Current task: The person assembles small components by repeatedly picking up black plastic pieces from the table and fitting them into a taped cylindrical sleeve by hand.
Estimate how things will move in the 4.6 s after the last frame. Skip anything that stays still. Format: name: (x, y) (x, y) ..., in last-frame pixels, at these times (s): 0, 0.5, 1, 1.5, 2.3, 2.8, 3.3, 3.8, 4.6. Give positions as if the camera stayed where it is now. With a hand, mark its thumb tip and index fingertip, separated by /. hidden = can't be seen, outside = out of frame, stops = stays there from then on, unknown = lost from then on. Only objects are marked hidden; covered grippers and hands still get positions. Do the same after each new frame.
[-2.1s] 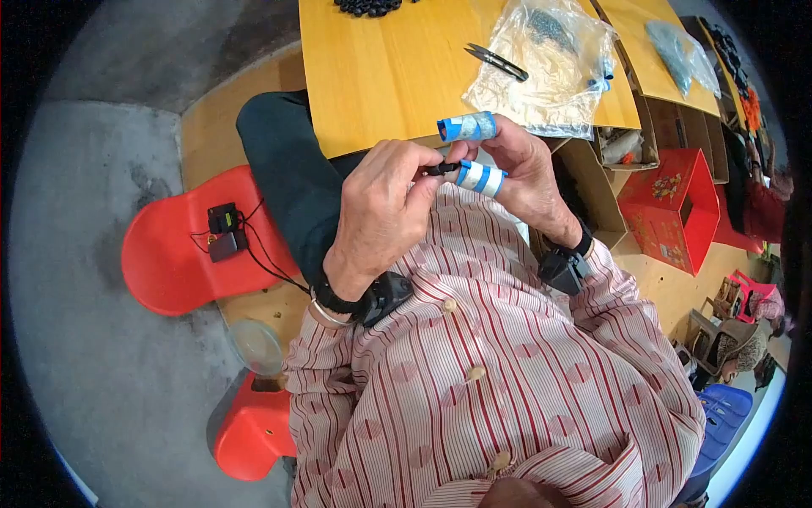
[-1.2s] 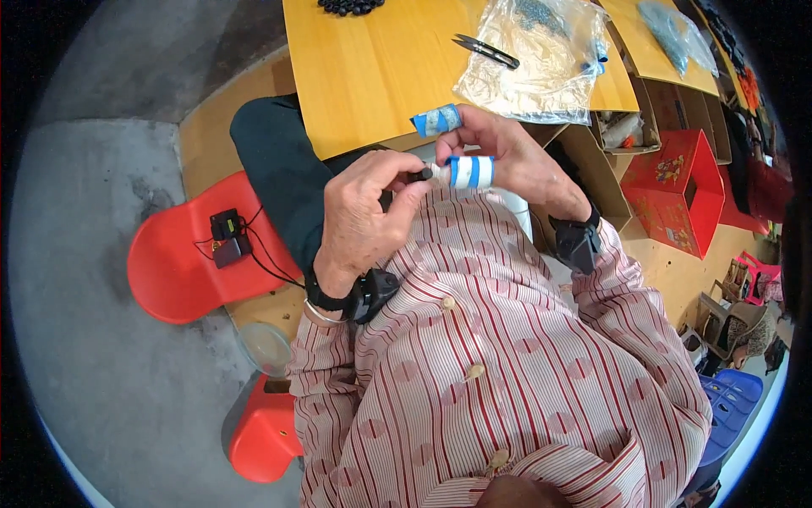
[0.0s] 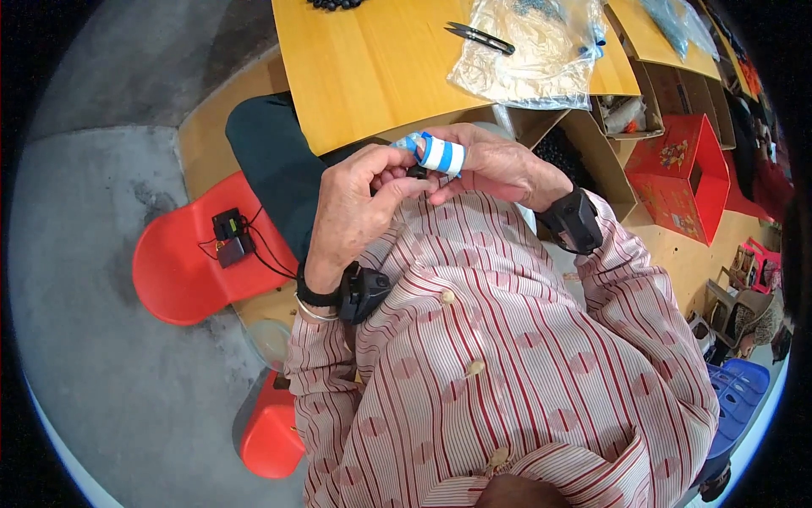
small black plastic wheel assembly: (416, 171) (421, 175) (418, 176) (418, 180) (420, 195) (415, 196) (414, 195) (415, 198) (420, 199)
left hand: (415, 181)/(406, 168) (408, 174)/(409, 166) (414, 167)/(418, 174) (410, 172)/(418, 177) (395, 191)/(402, 178) (412, 196)/(404, 175) (409, 202)/(403, 175) (412, 207)/(406, 178) (413, 203)/(412, 187)
right hand: (430, 153)/(404, 157) (430, 150)/(403, 164) (432, 156)/(407, 168) (428, 160)/(403, 168) (421, 221)/(428, 165) (417, 221)/(415, 169) (428, 211)/(412, 175) (430, 213)/(406, 181) (422, 218)/(402, 182)

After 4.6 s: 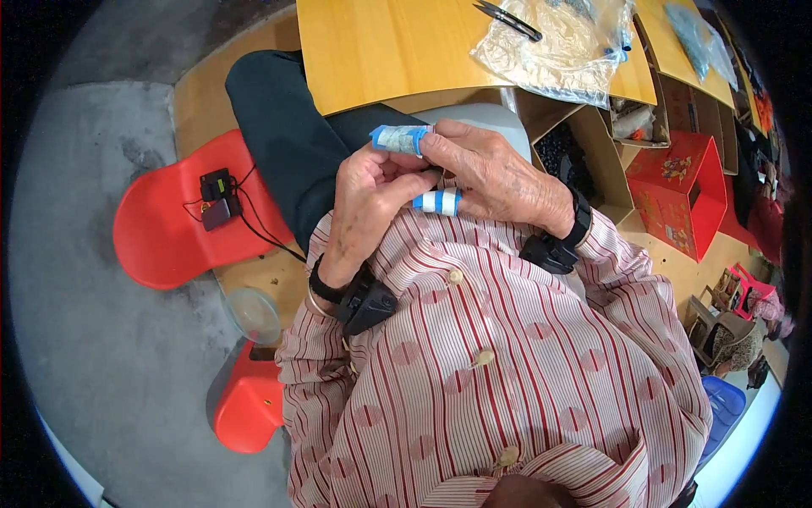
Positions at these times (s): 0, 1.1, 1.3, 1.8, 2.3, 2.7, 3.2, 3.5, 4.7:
small black plastic wheel assembly: (434, 174) (429, 170) (431, 170) (433, 178) (433, 183) (434, 182) (435, 182) (435, 184) (441, 212)
left hand: (426, 178)/(426, 160) (415, 165)/(413, 164) (415, 163)/(412, 164) (422, 169)/(418, 162) (427, 173)/(420, 164) (429, 176)/(419, 166) (426, 192)/(418, 170) (429, 189)/(417, 165) (446, 259)/(443, 175)
right hand: (434, 194)/(419, 153) (418, 192)/(439, 158) (416, 192)/(436, 160) (430, 199)/(447, 166) (433, 201)/(448, 169) (434, 202)/(453, 170) (452, 197)/(452, 171) (452, 196)/(449, 173) (442, 238)/(455, 200)

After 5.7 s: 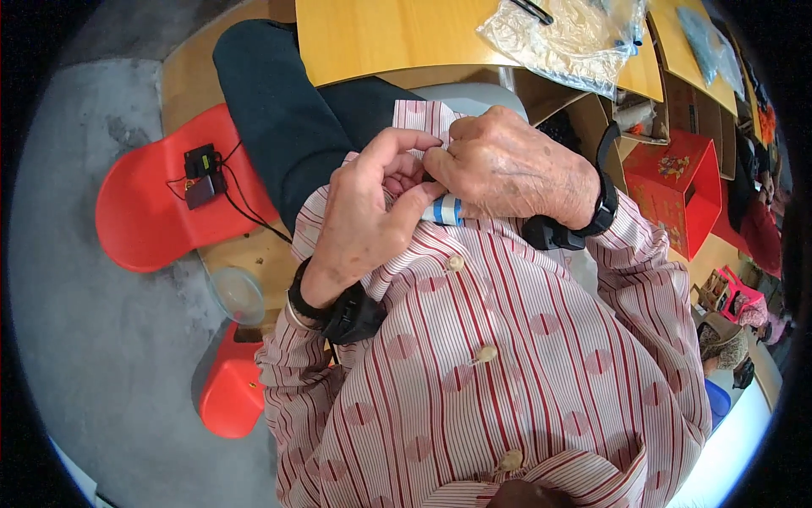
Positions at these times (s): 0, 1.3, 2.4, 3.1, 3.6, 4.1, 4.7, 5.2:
left hand: (433, 187)/(428, 146) (424, 158)/(413, 112) (410, 171)/(405, 121) (414, 165)/(393, 125) (408, 163)/(399, 124) (388, 152)/(389, 131) (398, 160)/(384, 132) (421, 163)/(403, 132)
right hand: (451, 188)/(456, 170) (440, 182)/(433, 141) (440, 197)/(428, 159) (446, 176)/(423, 154) (437, 177)/(432, 153) (432, 183)/(426, 156) (432, 181)/(425, 152) (440, 177)/(425, 150)

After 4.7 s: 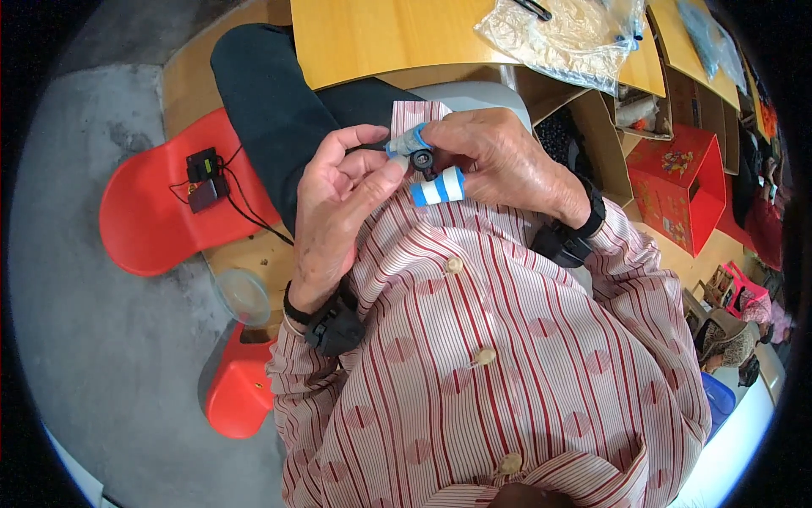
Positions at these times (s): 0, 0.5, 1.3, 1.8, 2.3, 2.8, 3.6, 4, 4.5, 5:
small black plastic wheel assembly: (422, 160) (424, 161) (413, 148) (400, 140) (402, 144) (404, 140) (407, 134) (411, 141) (418, 149) (424, 159)
left hand: (397, 163)/(382, 135) (420, 166)/(402, 133) (412, 156)/(399, 123) (398, 147)/(400, 126) (401, 150)/(403, 131) (405, 142)/(406, 126) (410, 141)/(410, 124) (413, 151)/(397, 118) (417, 153)/(407, 120) (445, 212)/(420, 113)
right hand: (432, 183)/(424, 154) (440, 179)/(424, 152) (429, 172)/(427, 140) (443, 161)/(447, 148) (452, 165)/(440, 152) (440, 164)/(439, 152) (449, 146)/(433, 115) (441, 164)/(419, 134) (436, 166)/(416, 137) (428, 188)/(424, 148)

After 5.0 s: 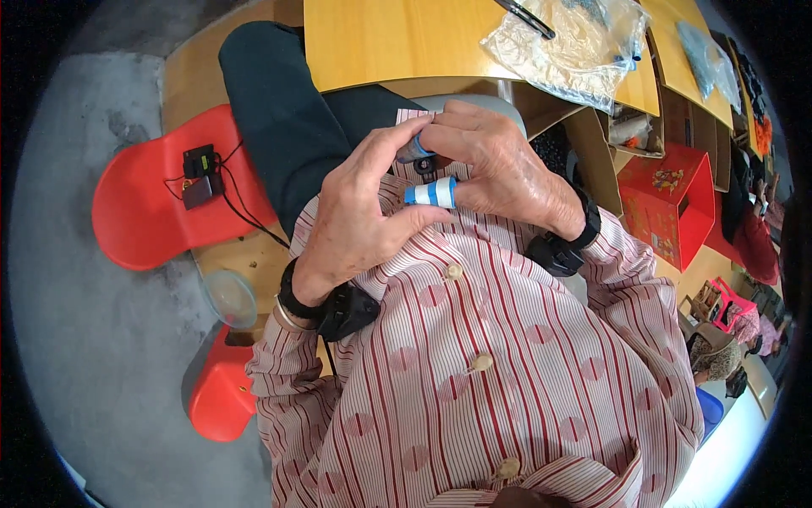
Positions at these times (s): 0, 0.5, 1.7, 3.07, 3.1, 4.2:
left hand: (444, 218)/(426, 120) (445, 222)/(427, 129) (440, 218)/(434, 128) (412, 184)/(438, 163) (412, 183)/(438, 162) (424, 174)/(415, 153)
right hand: (428, 194)/(427, 155) (431, 204)/(442, 164) (430, 207)/(441, 165) (428, 208)/(438, 162) (427, 207)/(436, 161) (436, 136)/(412, 175)

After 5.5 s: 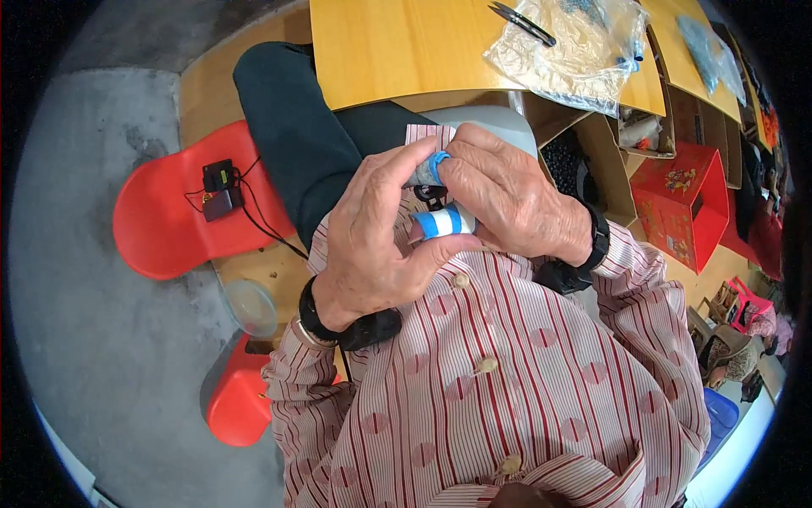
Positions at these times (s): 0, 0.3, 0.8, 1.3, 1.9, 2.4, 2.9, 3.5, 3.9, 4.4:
small black plastic wheel assembly: (433, 196) (435, 196) (436, 192) (464, 169) hidden hidden hidden hidden hidden hidden
left hand: (468, 244)/(431, 141) (480, 257)/(433, 142) (477, 246)/(439, 145) (447, 215)/(432, 122) (350, 156)/(350, 123) (353, 136)/(352, 108) (384, 81)/(386, 70) (385, 34)/(392, 35) (365, 27)/(372, 27) (402, 34)/(408, 32)
right hand: (449, 216)/(448, 181) (451, 216)/(452, 185) (450, 216)/(452, 179) (481, 192)/(488, 153) (653, 139)/(654, 127) (654, 152)/(657, 133) outside outside outside (449, 43)/(432, 3)

